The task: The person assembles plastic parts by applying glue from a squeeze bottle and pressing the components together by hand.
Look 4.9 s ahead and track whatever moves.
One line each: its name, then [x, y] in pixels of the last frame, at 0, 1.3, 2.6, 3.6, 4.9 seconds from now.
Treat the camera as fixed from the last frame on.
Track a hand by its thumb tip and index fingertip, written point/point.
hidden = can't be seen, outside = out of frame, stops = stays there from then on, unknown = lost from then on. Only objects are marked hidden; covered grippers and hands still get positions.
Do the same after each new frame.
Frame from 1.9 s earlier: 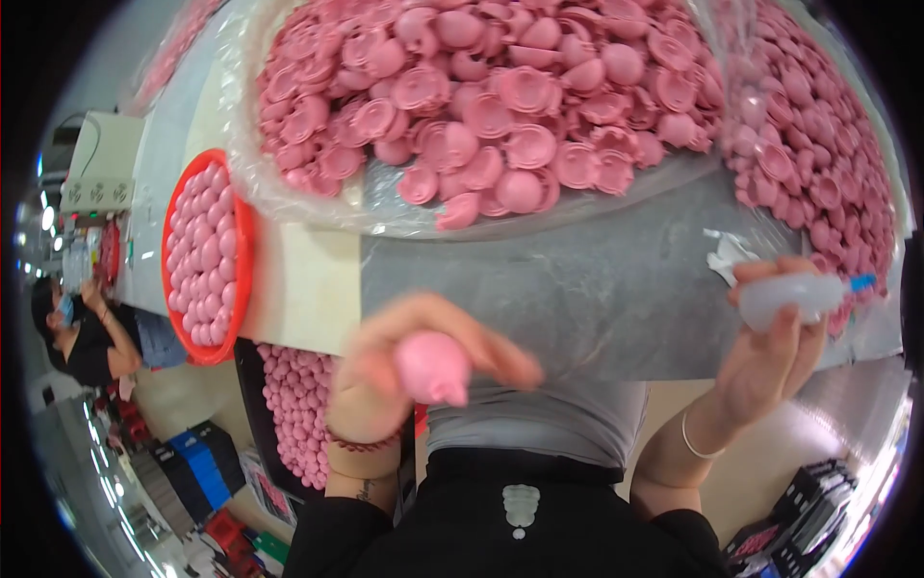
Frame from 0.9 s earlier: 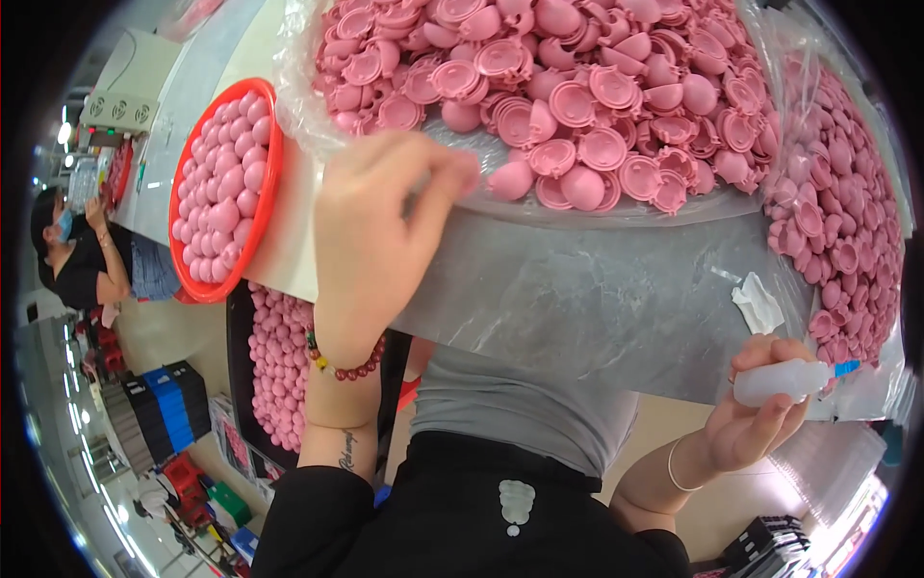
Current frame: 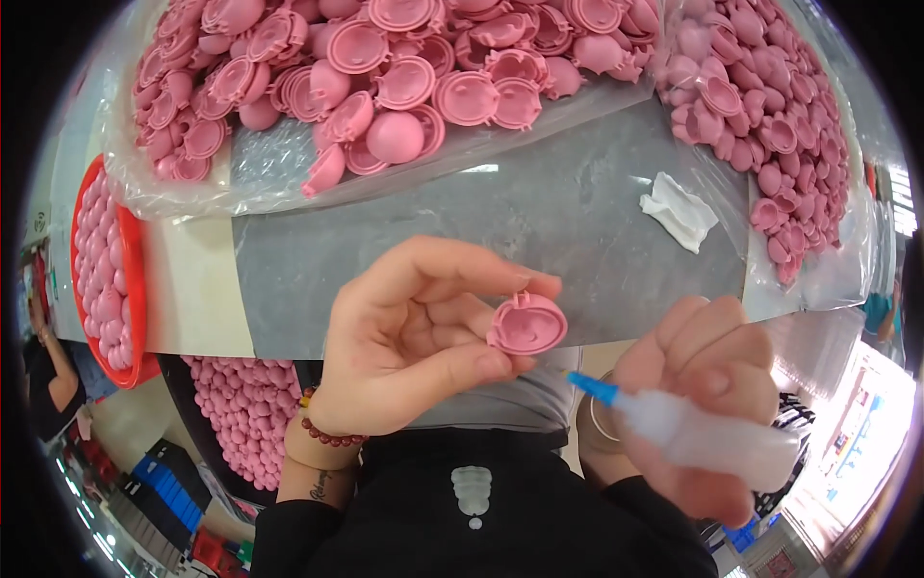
glue squeeze bottle with blue nozzle: [705, 438] [696, 397] [617, 160] stops
pink plastic half shell: [527, 325] [528, 322] [474, 302] [496, 305] [539, 335]
pink plastic domed cap: hidden hidden [768, 222] [612, 263] [563, 332]
left hand: [500, 357]/[505, 245] [521, 365]/[500, 247] [458, 348]/[457, 237] [487, 361]/[472, 247] [527, 375]/[538, 285]
right hand: [715, 550]/[710, 376] [685, 538]/[682, 317] [761, 219]/[787, 208] [619, 293]/[629, 253] [529, 372]/[576, 307]

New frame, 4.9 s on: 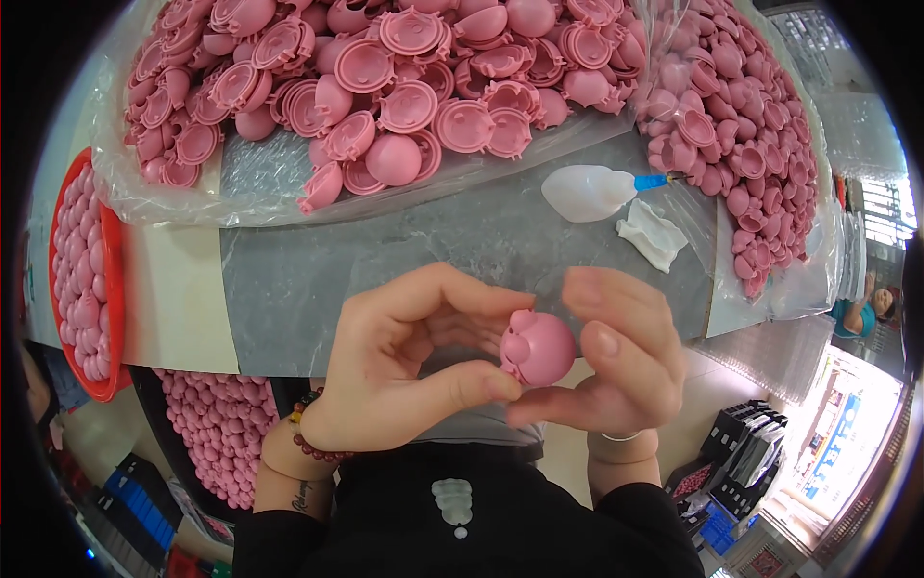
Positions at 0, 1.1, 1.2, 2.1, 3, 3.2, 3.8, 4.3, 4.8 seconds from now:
glue squeeze bottle with blue nozzle: [591, 192] [591, 192] [591, 192] [684, 256] [594, 359] [605, 349] [700, 357] [651, 436] [646, 417]
pink plastic half shell: [520, 351] [503, 392] [494, 395] hidden hidden hidden hidden hidden hidden
pink plastic domed cap: [543, 348] [522, 389] [510, 394] hidden hidden hidden hidden hidden hidden
pink plastic half shell: [322, 186] [322, 186] [322, 186] [322, 186] [458, 368] [452, 379] [498, 331] [506, 346] [504, 348]
left hand: [510, 389]/[519, 306] [482, 399]/[532, 337] [477, 422]/[530, 350] [314, 247]/[319, 200] [489, 376]/[493, 333] [467, 349]/[490, 331] [457, 344]/[490, 262] [472, 391]/[491, 287] [470, 395]/[491, 292]
right hand: [512, 386]/[557, 325] [490, 465]/[521, 347] [479, 469]/[509, 349] [677, 263]/[685, 212] [574, 405]/[557, 333] [646, 389]/[564, 310] [723, 403]/[695, 283] [639, 550]/[606, 376] [645, 536]/[615, 358]

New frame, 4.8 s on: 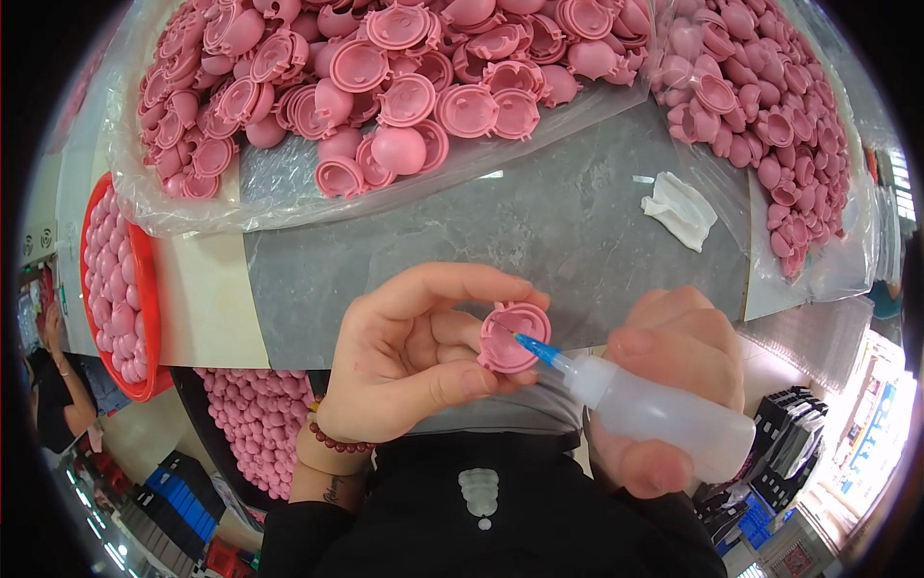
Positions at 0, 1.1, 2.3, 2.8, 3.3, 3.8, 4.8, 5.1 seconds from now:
glue squeeze bottle with blue nozzle: [663, 415] [630, 174] stops
white wiping tissue: [679, 210] [679, 210] [545, 347] [537, 354] [539, 352] [568, 359] [558, 366] [569, 373]
left hand: [487, 385]/[506, 279] [507, 381]/[501, 279] unknown
right hand: [655, 544]/[632, 348] [666, 216]/[706, 177] [552, 360]/[585, 371] [557, 360]/[601, 368] [563, 359]/[579, 361] [562, 372]/[589, 375] [533, 367]/[620, 360] [559, 365]/[582, 382]

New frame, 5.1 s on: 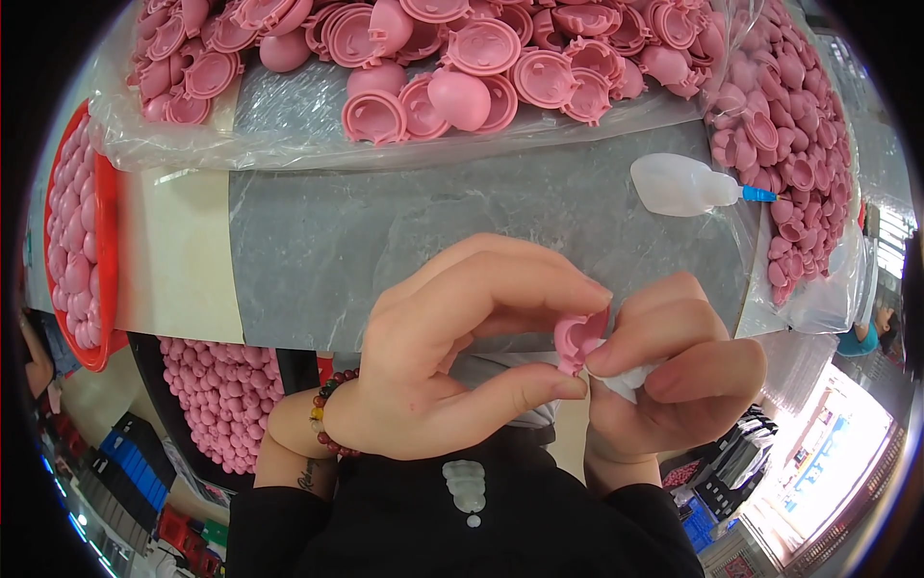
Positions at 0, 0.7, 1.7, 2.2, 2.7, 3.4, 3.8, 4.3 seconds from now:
glue squeeze bottle with blue nozzle: [684, 185] [684, 185] [813, 353] [755, 401] [754, 411] [732, 421] [700, 187] [683, 174]
white wiping tissue: [625, 380] [652, 379] [723, 241] stops
pink plastic half shell: [582, 336] [582, 336] [569, 323] [568, 325] [566, 324] [562, 323] [566, 327] [553, 333]
right hand: [592, 367]/[626, 388] [621, 378]/[681, 383] [796, 420]/[822, 253] [723, 533]/[738, 325] [748, 521]/[741, 347] [723, 519]/[707, 371] [683, 208]/[726, 157] [814, 266]/[827, 262]

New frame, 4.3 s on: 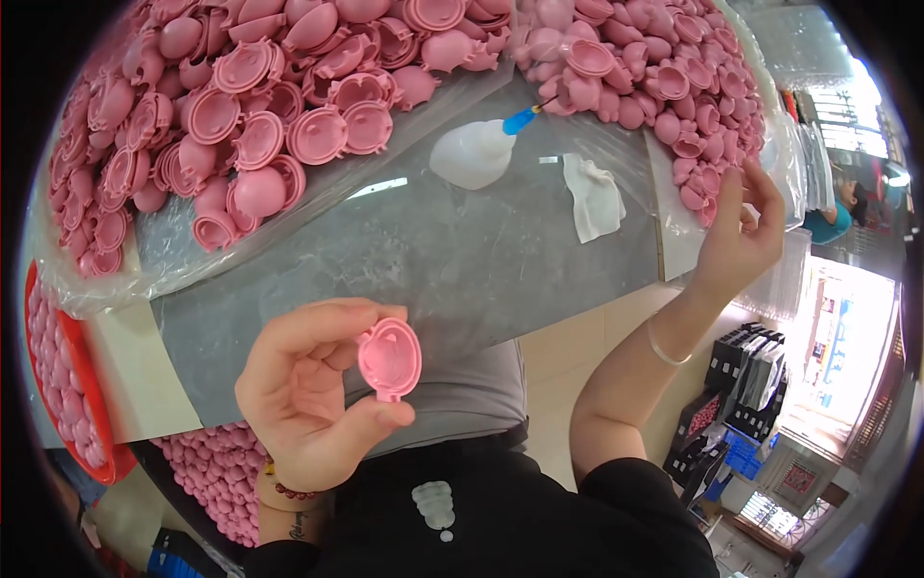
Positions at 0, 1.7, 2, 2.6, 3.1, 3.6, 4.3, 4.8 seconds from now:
pink plastic half shell: [390, 358] [389, 353] [394, 351] [402, 367] [404, 368] [410, 369] [401, 386] [413, 393]
pink plastic domed cap: hidden [498, 252] [474, 283] [432, 360] [431, 363] [435, 363] [413, 388] [427, 396]
left hand: [406, 415]/[347, 316] [406, 411]/[350, 303] [422, 427]/[358, 302] [436, 435]/[381, 327] [438, 435]/[387, 330] unknown
right hand: [723, 169]/[739, 158] [528, 275]/[516, 231] [485, 306]/[490, 253] [430, 399]/[428, 324] [437, 388]/[427, 330] [432, 413]/[439, 332] [384, 379]/[391, 373] [393, 384]/[405, 368]

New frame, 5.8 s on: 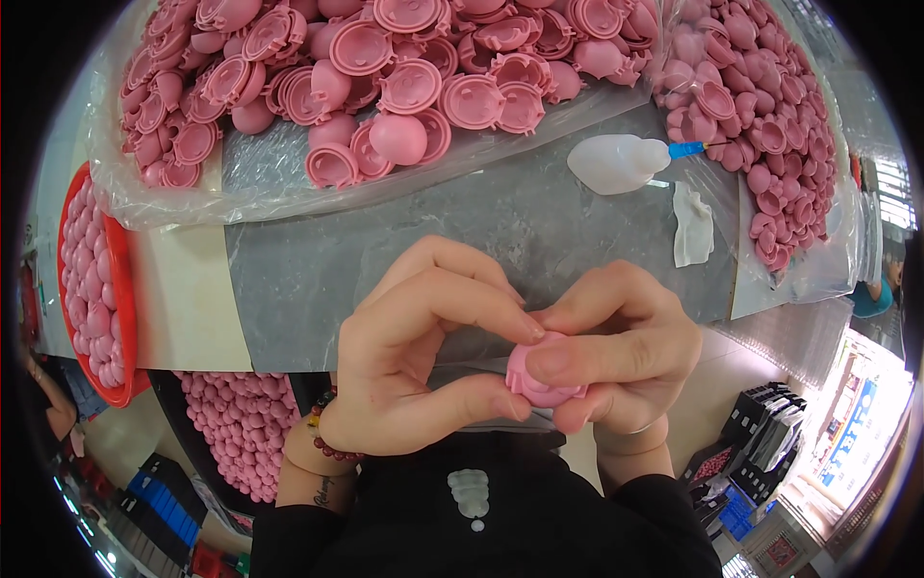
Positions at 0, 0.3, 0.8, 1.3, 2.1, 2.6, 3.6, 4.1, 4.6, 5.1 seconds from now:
pink plastic half shell: [540, 376] [535, 372] [461, 349] [88, 342] hidden hidden hidden hidden hidden hidden
pink plastic domed cap: [549, 368] [538, 361] [461, 349] [88, 342] hidden hidden hidden hidden hidden hidden
pink plastic half shell: [332, 166] [332, 166] [332, 166] [332, 166] [332, 166] [332, 166] [336, 176] [337, 175] [397, 164] [397, 164]
left hand: [532, 422]/[510, 335] [540, 428]/[542, 315] [441, 427]/[460, 283] [90, 359]/[77, 309] [65, 299]/[56, 296] [108, 249]/[87, 226] [334, 179]/[322, 160] [330, 180]/[320, 158] [494, 413]/[481, 391] [573, 480]/[562, 484]
right hand: [555, 427]/[541, 358] [536, 423]/[538, 312] [730, 309]/[705, 294] [570, 393]/[574, 391] [550, 445]/[553, 451] [534, 417]/[546, 431] [641, 399]/[610, 418] [645, 418]/[612, 457] [608, 454]/[585, 472] [539, 458]/[553, 453]

